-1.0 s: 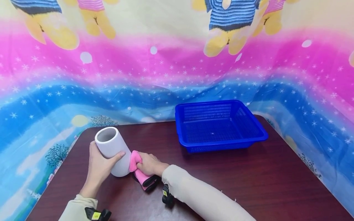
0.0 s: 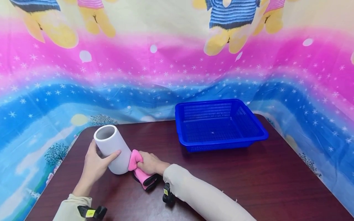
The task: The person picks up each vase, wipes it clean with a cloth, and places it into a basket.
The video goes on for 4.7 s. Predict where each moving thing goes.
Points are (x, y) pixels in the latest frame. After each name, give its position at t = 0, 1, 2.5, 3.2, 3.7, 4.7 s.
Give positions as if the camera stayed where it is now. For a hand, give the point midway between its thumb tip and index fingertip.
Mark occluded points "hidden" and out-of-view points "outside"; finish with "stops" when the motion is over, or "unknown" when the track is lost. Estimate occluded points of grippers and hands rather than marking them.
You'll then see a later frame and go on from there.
pink cloth with black edging: (141, 170) (138, 169) (130, 153) (130, 152) (132, 156) (138, 170)
right hand: (139, 164) (136, 162) (127, 143) (128, 144) (128, 149) (137, 163)

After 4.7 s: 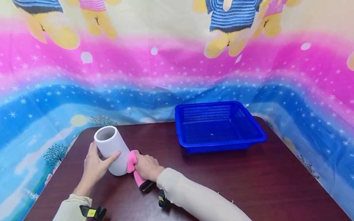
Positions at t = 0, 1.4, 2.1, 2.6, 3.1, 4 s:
pink cloth with black edging: (137, 171) (141, 169) (149, 168) (157, 171) (171, 173) (195, 167)
right hand: (137, 164) (139, 161) (148, 162) (156, 164) (169, 167) (195, 166)

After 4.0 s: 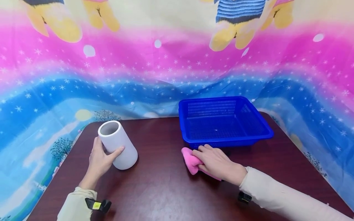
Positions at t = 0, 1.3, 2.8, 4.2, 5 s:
pink cloth with black edging: (199, 163) (206, 171) stops
right hand: (199, 163) (200, 173) (206, 165) (222, 142) (223, 140)

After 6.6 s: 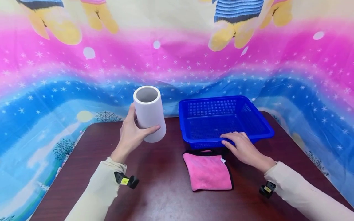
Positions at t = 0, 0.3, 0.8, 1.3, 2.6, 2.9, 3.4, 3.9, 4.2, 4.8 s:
white ceramic vase: (150, 114) (159, 108) (174, 102) (191, 101) (214, 115) (214, 118) (212, 121) (213, 121) (216, 122) (215, 128)
left hand: (152, 113) (160, 106) (176, 99) (193, 98) (219, 114) (219, 116) (219, 119) (219, 120) (221, 121) (220, 127)

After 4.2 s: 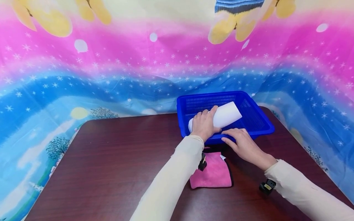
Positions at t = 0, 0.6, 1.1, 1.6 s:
white ceramic vase: (215, 118) (214, 125) (213, 128) (213, 127)
left hand: (221, 118) (220, 124) (217, 127) (217, 126)

